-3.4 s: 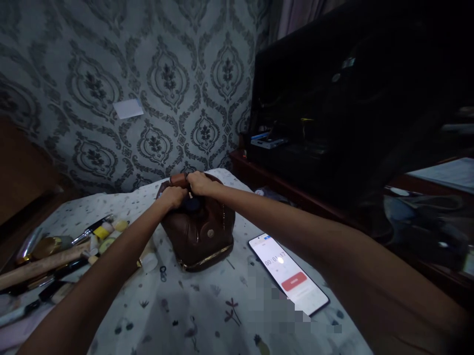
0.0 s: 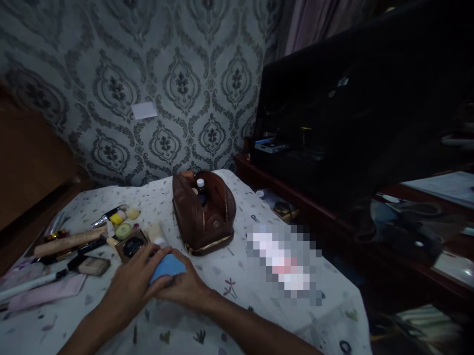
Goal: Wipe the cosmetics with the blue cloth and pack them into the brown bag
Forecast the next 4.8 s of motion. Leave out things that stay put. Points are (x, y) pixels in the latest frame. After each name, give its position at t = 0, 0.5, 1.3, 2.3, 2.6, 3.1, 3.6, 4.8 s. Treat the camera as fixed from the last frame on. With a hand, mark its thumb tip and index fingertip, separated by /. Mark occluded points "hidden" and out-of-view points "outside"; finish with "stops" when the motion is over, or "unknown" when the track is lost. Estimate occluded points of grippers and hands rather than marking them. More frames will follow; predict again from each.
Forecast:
blue cloth: (167, 268) (144, 267) (143, 269) (146, 255) (145, 256) (145, 256) (137, 255) (98, 221)
round jar with gold lid: (164, 284) (162, 263) (165, 266) (149, 269) (147, 272) (146, 272) (145, 267) (141, 266)
left hand: (165, 271)/(170, 250) (152, 234)/(167, 244) (152, 246)/(157, 256) (149, 258)/(147, 248) (148, 258)/(147, 248) (149, 259)/(147, 249) (146, 249)/(147, 251) (97, 226)/(98, 225)

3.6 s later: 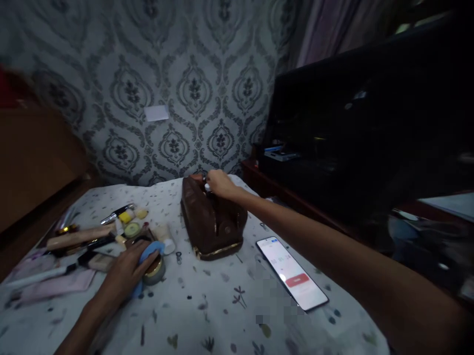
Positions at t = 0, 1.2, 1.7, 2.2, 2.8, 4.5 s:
blue cloth: (148, 256) (109, 219) (117, 218) (97, 226) (116, 232) (153, 241)
cream tube with white cap: (163, 237) (163, 237) (163, 237) (163, 237) (164, 235) (146, 275)
left hand: (158, 251)/(157, 252) (108, 224)/(108, 223) (125, 219)/(112, 223) (108, 212)/(103, 210) (129, 217)/(123, 226) (146, 230)/(162, 238)

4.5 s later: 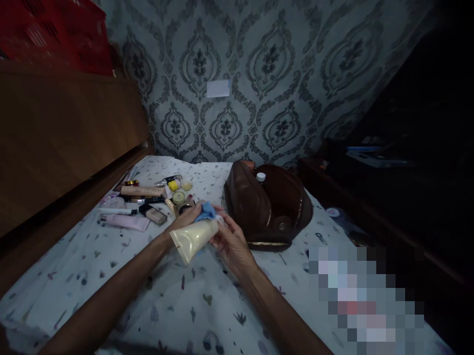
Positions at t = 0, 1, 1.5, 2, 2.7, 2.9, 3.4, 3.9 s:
blue cloth: (207, 212) (188, 202) (193, 200) (256, 170) hidden hidden hidden hidden
cream tube with white cap: (196, 238) (207, 217) (222, 198) (305, 174) (278, 181) (272, 182) (275, 184) (264, 182)
left hand: (204, 200)/(213, 212) (194, 200)/(195, 200) (199, 188)/(198, 192) (253, 171)/(262, 173) (261, 172)/(261, 172) (261, 173)/(261, 173) (261, 174)/(259, 174) (261, 173)/(263, 171)
right hand: (218, 218)/(215, 214) (221, 217)/(227, 221) (252, 210)/(256, 199) (325, 173)/(317, 160) (286, 181)/(274, 173) (281, 180)/(268, 171) (282, 180)/(270, 177) (275, 178)/(266, 179)

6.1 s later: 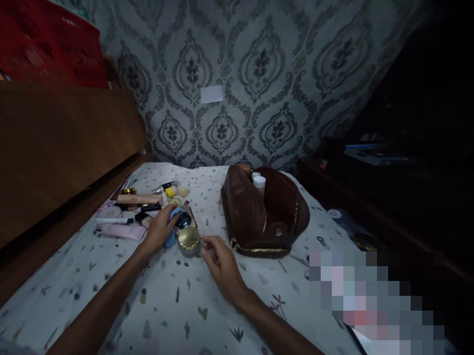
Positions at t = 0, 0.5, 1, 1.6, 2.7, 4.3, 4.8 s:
left hand: (178, 213)/(180, 206) (177, 216)/(176, 213) (172, 218)/(174, 219) (170, 220)/(174, 213) (170, 226)/(177, 218) unknown
right hand: (205, 249)/(200, 244) (204, 253)/(200, 246) (205, 251)/(200, 244) (205, 251)/(200, 246) (205, 248)/(200, 246) (199, 256)/(197, 246) unknown

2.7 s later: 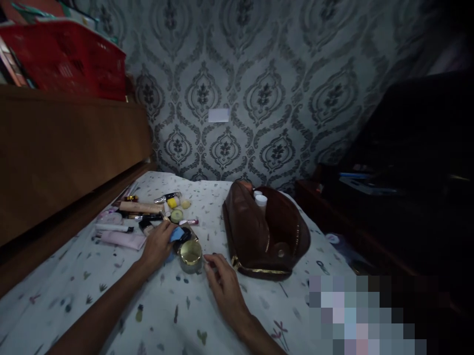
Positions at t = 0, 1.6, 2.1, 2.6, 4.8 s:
blue cloth: (177, 235) hidden hidden hidden (192, 234)
black bottle with silver cap: (167, 197) hidden hidden hidden (207, 260)
right hand: (208, 264)/(202, 262) (200, 272)/(198, 261) unknown

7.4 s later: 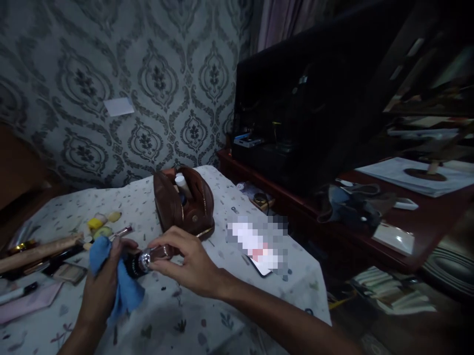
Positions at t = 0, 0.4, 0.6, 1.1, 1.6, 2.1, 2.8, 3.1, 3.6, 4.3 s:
blue cloth: (115, 276) (158, 247) (161, 218) (179, 246) (181, 251) (180, 249) (181, 249) (180, 249) (179, 228) (171, 227)
black bottle with silver cap: (145, 260) (188, 229) (215, 177) (189, 189) (188, 188) (187, 189) (190, 186) (189, 187) stops
left hand: (124, 235)/(133, 246) (166, 207)/(170, 220) (166, 206)/(175, 200) (155, 243)/(191, 219) (155, 251)/(188, 227) (156, 251)/(186, 229) (156, 252)/(186, 227) (156, 252)/(187, 228) (161, 233)/(185, 212) (151, 225)/(181, 206)
right hand: (148, 265)/(148, 253) (191, 232)/(191, 222) (214, 179)/(217, 176) (190, 186)/(186, 185) (188, 187)/(183, 182) (188, 189)/(183, 183) (193, 183)/(185, 182) (191, 182)/(184, 181) (186, 179)/(182, 178) (187, 180)/(181, 179)

